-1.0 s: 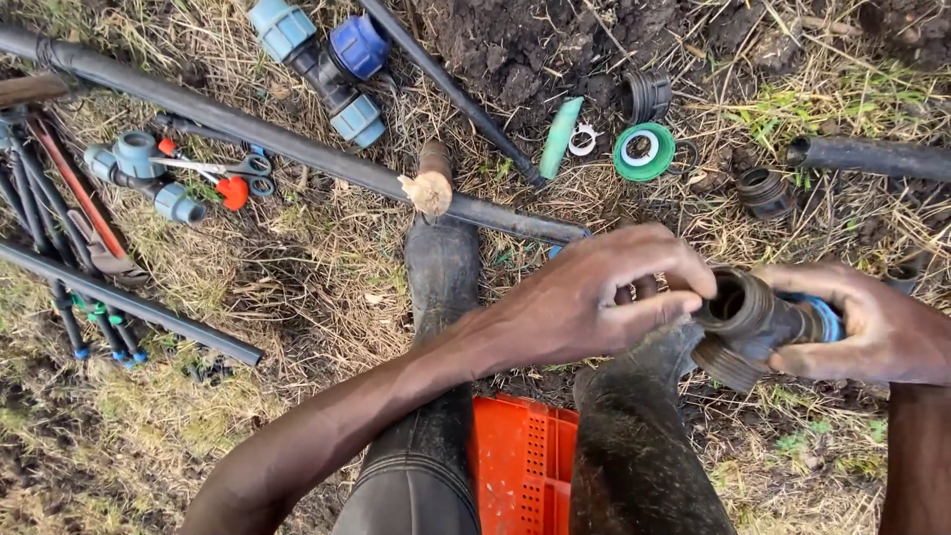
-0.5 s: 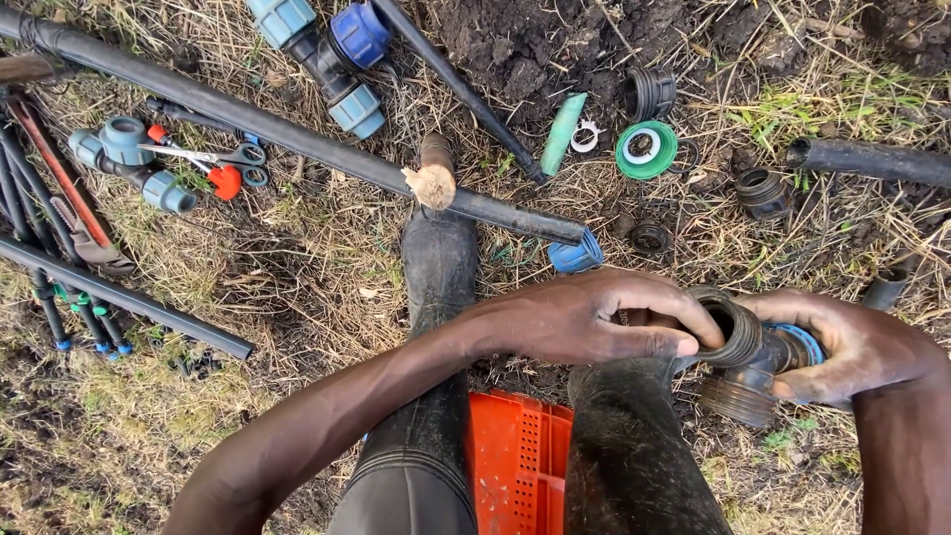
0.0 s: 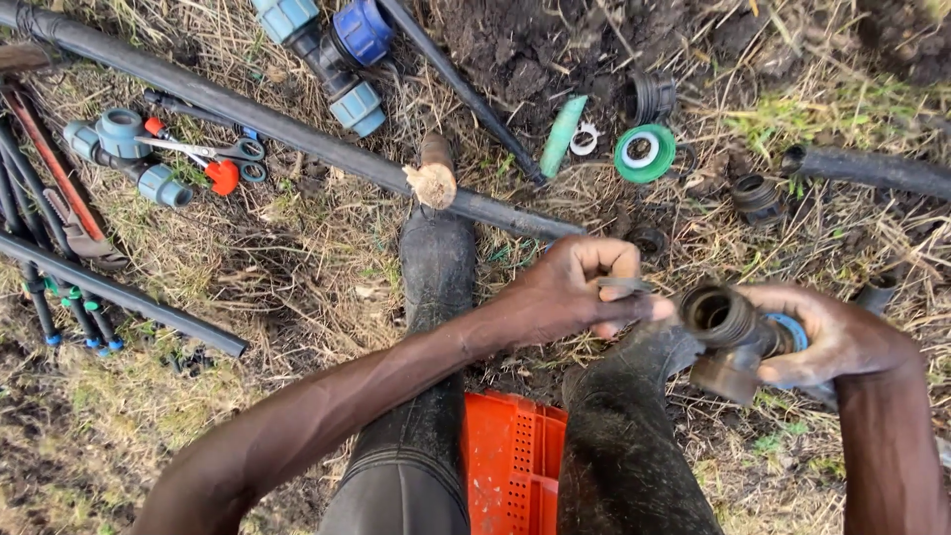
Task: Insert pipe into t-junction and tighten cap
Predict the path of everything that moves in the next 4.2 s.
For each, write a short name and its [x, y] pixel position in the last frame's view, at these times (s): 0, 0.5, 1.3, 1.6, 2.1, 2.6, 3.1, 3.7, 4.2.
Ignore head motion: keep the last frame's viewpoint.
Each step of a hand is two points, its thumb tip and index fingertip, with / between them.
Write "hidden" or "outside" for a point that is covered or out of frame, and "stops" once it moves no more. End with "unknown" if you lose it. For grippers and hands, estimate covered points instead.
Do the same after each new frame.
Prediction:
black T-junction with blue cap and attached pipe: [736, 339] [734, 339] [667, 298] [658, 300] [633, 318] [634, 302] stops
thin black rubber O-ring: [624, 285] [647, 239] [633, 214] hidden hidden hidden [696, 158] stops
short black plastic bushing: [646, 241] [646, 241] [646, 241] [646, 241] [656, 240] [668, 240] [681, 240] [657, 241] [613, 287]
left hand: [659, 314]/[615, 306] [637, 251]/[650, 267] [623, 237]/[626, 227] [607, 228]/[610, 219] [660, 233]/[697, 232] [655, 248]/[675, 248] [671, 232]/[702, 230] [635, 244]/[652, 222] [604, 301]/[602, 289]
right hand: [764, 377]/[701, 309] [773, 367]/[693, 314] [663, 324]/[675, 260] [651, 336]/[671, 293] [638, 348]/[650, 306] [753, 284]/[774, 263] [676, 274]/[691, 254] [663, 315]/[677, 273] [661, 330]/[665, 287]

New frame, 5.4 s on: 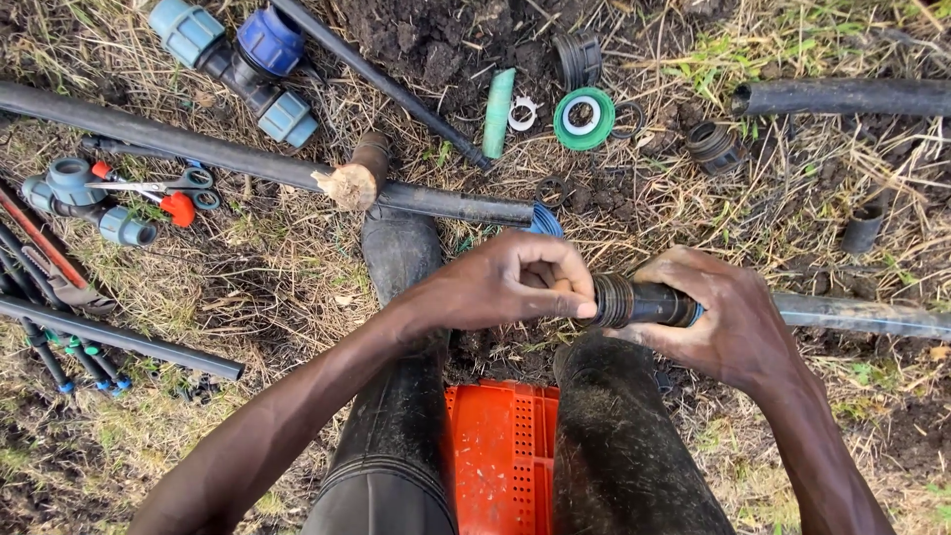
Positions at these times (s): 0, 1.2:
left hand: [576, 313]/[579, 303] [738, 194]/[809, 131]
right hand: [637, 334]/[638, 276] [621, 317]/[627, 280]

